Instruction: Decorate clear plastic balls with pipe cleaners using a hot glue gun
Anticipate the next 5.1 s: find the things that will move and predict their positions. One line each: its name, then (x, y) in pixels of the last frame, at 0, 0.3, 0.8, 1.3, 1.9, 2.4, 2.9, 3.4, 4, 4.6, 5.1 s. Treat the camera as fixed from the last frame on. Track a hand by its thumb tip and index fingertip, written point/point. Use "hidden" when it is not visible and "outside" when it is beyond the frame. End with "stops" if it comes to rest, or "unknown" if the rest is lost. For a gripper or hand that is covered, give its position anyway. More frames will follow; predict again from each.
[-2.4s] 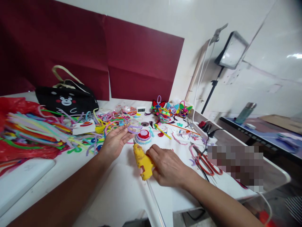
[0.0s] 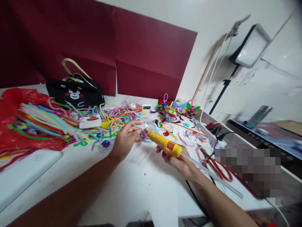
left hand: (144, 130)/(142, 125) (145, 130)/(142, 128) (147, 133)/(142, 127) (148, 137)/(142, 126) stops

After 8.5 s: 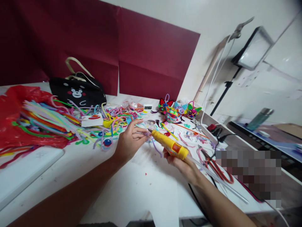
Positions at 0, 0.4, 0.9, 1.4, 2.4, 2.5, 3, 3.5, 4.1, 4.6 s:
yellow hot glue gun: (169, 144) (166, 144) (167, 145) (168, 143) (158, 160) stops
clear plastic ball half with purple pipe cleaner: (149, 127) (148, 127) (147, 127) (132, 118) (146, 126) (146, 126) (147, 128) (147, 130) (147, 132) (146, 133)
left hand: (150, 137)/(142, 123) (149, 136)/(142, 122) (147, 135)/(141, 121) (137, 124)/(125, 113) (142, 126)/(131, 116) (143, 128)/(131, 116) (147, 132)/(136, 118) (149, 134)/(137, 120) stops
right hand: (169, 159)/(164, 155) (168, 159)/(164, 158) (168, 159)/(164, 156) (171, 154)/(169, 149) (158, 136)/(158, 138) (157, 134)/(158, 135) (156, 128)/(154, 128) (155, 129)/(149, 126) (153, 133)/(148, 128) (151, 134)/(148, 128)

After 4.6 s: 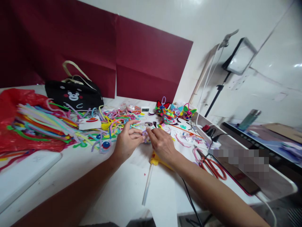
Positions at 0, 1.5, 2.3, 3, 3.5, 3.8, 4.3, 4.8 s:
clear plastic ball half with purple pipe cleaner: (144, 134) (143, 135) (143, 136) (143, 136) (145, 134) (147, 133) (146, 128) (148, 130)
left hand: (146, 137)/(138, 122) (146, 134)/(137, 123) (145, 133)/(137, 123) (145, 133)/(136, 123) (142, 132)/(134, 124) (140, 131)/(134, 124) (134, 128)/(133, 119) (135, 130)/(134, 120)
right hand: (150, 135)/(146, 130) (148, 138)/(143, 131) (147, 139)/(143, 132) (147, 139)/(143, 133) (150, 133)/(146, 127) (152, 130)/(152, 127) (158, 127)/(156, 125) (148, 138)/(153, 128)

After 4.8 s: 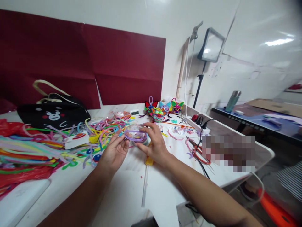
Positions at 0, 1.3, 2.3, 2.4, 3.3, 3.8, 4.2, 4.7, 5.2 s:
clear plastic ball half with purple pipe cleaner: (136, 134) (139, 135) (141, 138) (141, 138) stops
left hand: (123, 137)/(121, 128) (128, 140)/(128, 130) (131, 140)/(128, 136) (133, 141)/(129, 138) (137, 141)/(132, 140) (137, 142)/(131, 138) (137, 141)/(129, 136) (138, 142)/(129, 136) (139, 143)/(129, 135)
right hand: (136, 143)/(139, 131) (140, 142)/(139, 128) (137, 145)/(139, 129) (137, 144)/(140, 131) (139, 143)/(141, 133) (139, 143)/(141, 134) (138, 143)/(140, 134) (143, 138)/(141, 134) (142, 138)/(143, 134)

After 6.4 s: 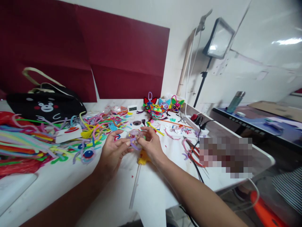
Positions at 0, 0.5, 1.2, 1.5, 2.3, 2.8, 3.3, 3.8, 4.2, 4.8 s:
left hand: (133, 142)/(122, 132) (133, 143)/(123, 133) (133, 143)/(124, 133) (132, 142)/(124, 134) (129, 139)/(125, 135) (127, 138)/(122, 133) (121, 136)/(119, 132) (120, 135)/(120, 131) (120, 135)/(123, 129) (123, 136)/(124, 133)
right hand: (136, 138)/(140, 129) (137, 139)/(141, 129) (139, 139)/(142, 130) (138, 138)/(143, 129) (138, 138)/(143, 129) (130, 142)/(139, 126) (129, 146)/(135, 125) (130, 144)/(137, 125) (130, 144)/(137, 125) (134, 137)/(137, 129)

